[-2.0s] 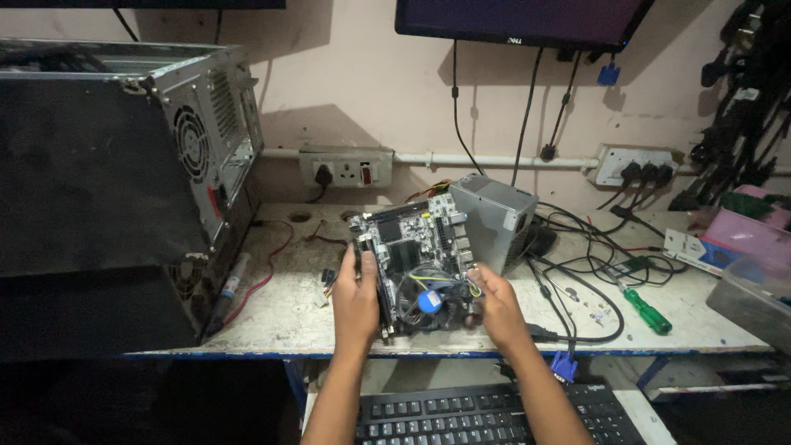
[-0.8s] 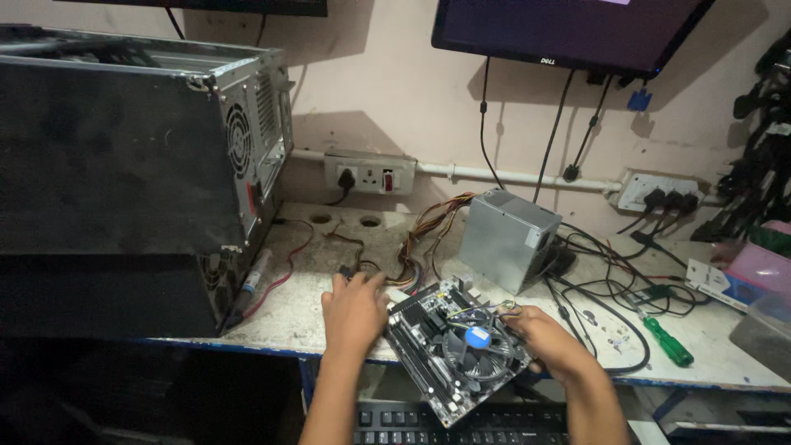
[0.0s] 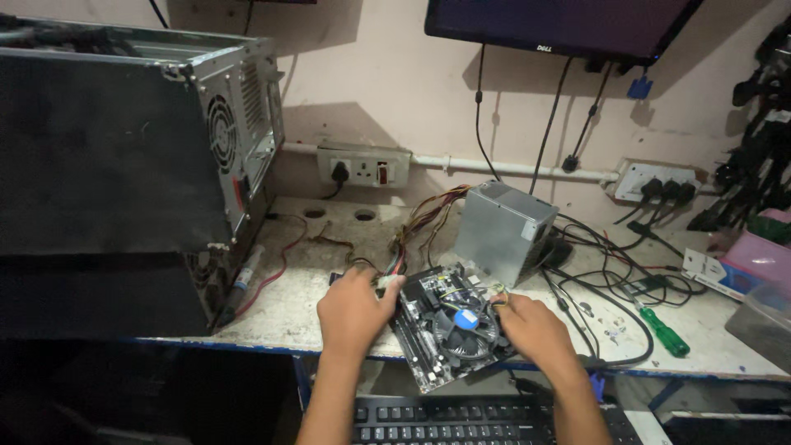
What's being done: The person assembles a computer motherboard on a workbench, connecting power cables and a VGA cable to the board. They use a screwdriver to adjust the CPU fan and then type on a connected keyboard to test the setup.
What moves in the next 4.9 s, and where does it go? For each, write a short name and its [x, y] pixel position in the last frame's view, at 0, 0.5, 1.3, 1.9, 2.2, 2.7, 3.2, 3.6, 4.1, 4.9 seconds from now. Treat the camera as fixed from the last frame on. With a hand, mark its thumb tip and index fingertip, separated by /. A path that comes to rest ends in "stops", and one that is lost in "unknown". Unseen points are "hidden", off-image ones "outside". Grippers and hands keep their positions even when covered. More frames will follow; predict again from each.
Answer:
motherboard with CPU fan: [450, 328] [440, 333] [431, 339] stops
wide white power connector with multicolored wires: [388, 282] [376, 266] [410, 270] [432, 263] [460, 267] [439, 267] [435, 291] [443, 271] [444, 292] [442, 294]
left hand: [400, 279]/[375, 282] [362, 255]/[369, 272] [408, 271]/[408, 278] [419, 299]/[419, 279] [416, 301]/[418, 292] stops
right hand: [500, 302]/[505, 305] [492, 304]/[495, 303] [420, 257]/[435, 282] [423, 246]/[419, 263] [463, 246]/[444, 253] [449, 252]/[425, 254] [447, 288]/[444, 280] [452, 260]/[444, 243] [456, 284]/[451, 270] [451, 293]/[446, 271]

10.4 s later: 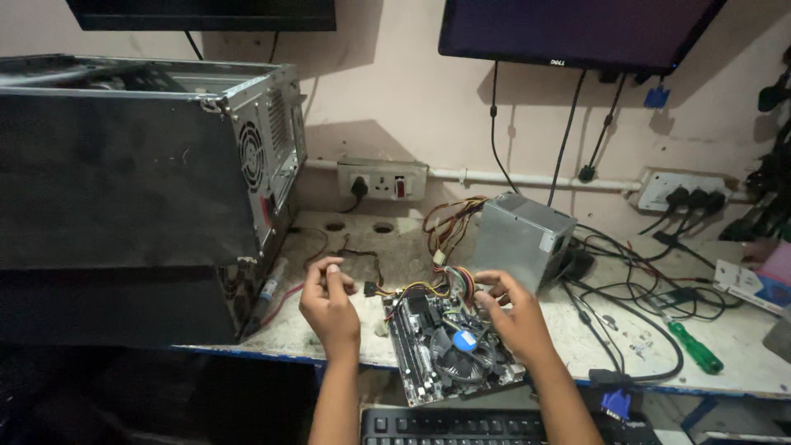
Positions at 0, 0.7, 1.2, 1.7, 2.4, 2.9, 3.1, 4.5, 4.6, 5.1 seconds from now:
black drive power connector with yellow and red wires: [370, 288] [366, 287] [344, 281] [365, 292] [367, 280] hidden hidden hidden hidden hidden
left hand: [333, 268]/[343, 264] [374, 291]/[364, 273] [357, 276]/[347, 263] [363, 289]/[365, 264] [382, 272]/[377, 276] [406, 315]/[395, 291] [405, 312]/[392, 282] [398, 302]/[394, 289] stops
right hand: [479, 298]/[477, 280] [484, 289]/[476, 288] [497, 282]/[478, 288] [504, 281]/[477, 289] [510, 270]/[474, 273] [479, 253]/[455, 271] [476, 254]/[454, 274] [475, 252]/[460, 268] [475, 251]/[465, 263] [480, 280]/[477, 268]

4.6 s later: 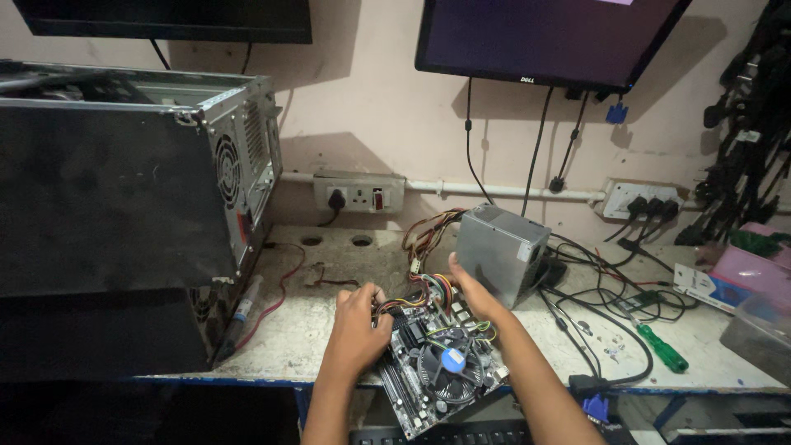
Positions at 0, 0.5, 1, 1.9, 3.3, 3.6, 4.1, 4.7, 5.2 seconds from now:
small power connector with yellow and black wires: hidden [456, 285] [461, 296] [490, 327] [464, 311] [465, 329] [454, 326] [471, 336] [468, 333]
left hand: [383, 316]/[378, 303] [386, 316]/[379, 305] [384, 316]/[381, 309] [389, 317]/[379, 294] [388, 305]/[384, 300] [403, 314]/[388, 302] [481, 416]/[441, 323] [457, 406]/[453, 327] [462, 405]/[447, 326]
right hand: [456, 260]/[445, 273] [461, 289]/[457, 277] [458, 291]/[455, 285] [492, 328]/[495, 321] [470, 312]/[473, 301] [469, 338]/[467, 322] [461, 336]/[464, 322] [484, 341]/[481, 326] [478, 338]/[474, 313]

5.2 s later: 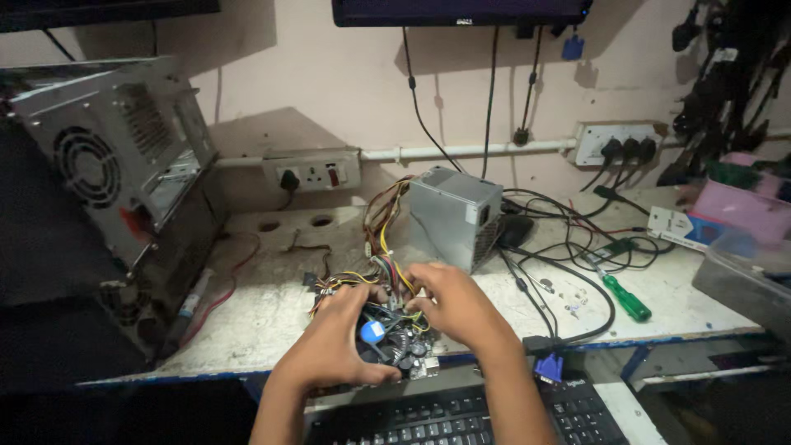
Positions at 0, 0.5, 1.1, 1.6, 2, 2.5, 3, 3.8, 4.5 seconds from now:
motherboard with CPU fan: [371, 339] [363, 339] [358, 336] [351, 338] [357, 337] [358, 335] [361, 333] [356, 334] [355, 337]
VGA cable with blue plug: [549, 367] [549, 367] [549, 367] [549, 367] [505, 347] [456, 325] [452, 324] hidden hidden
left hand: [393, 380]/[379, 299] [388, 380]/[373, 296] [382, 378]/[365, 296] [378, 381]/[369, 299] [373, 330]/[367, 300] [348, 305]/[354, 317] [346, 300]/[357, 310] [353, 312]/[334, 322] [355, 315]/[338, 326]
right hand: [413, 308]/[407, 283] [401, 314]/[399, 285] [396, 310]/[401, 283] [541, 384]/[514, 321] [489, 336]/[489, 311] [460, 304]/[470, 305] [431, 324]/[434, 309] [445, 303]/[444, 299] [428, 308]/[427, 268]

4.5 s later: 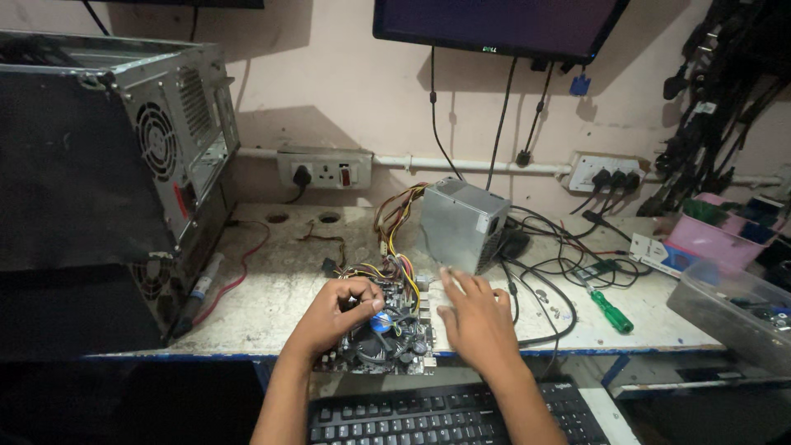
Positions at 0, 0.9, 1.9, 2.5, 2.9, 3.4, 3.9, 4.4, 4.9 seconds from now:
right hand: [443, 308]/[444, 272] [469, 332]/[463, 321] [467, 336]/[465, 329] [465, 336]/[464, 327] [464, 337]/[462, 329] [473, 363]/[467, 327] [465, 334]/[467, 306] [438, 341]/[434, 316] [435, 342]/[433, 317]

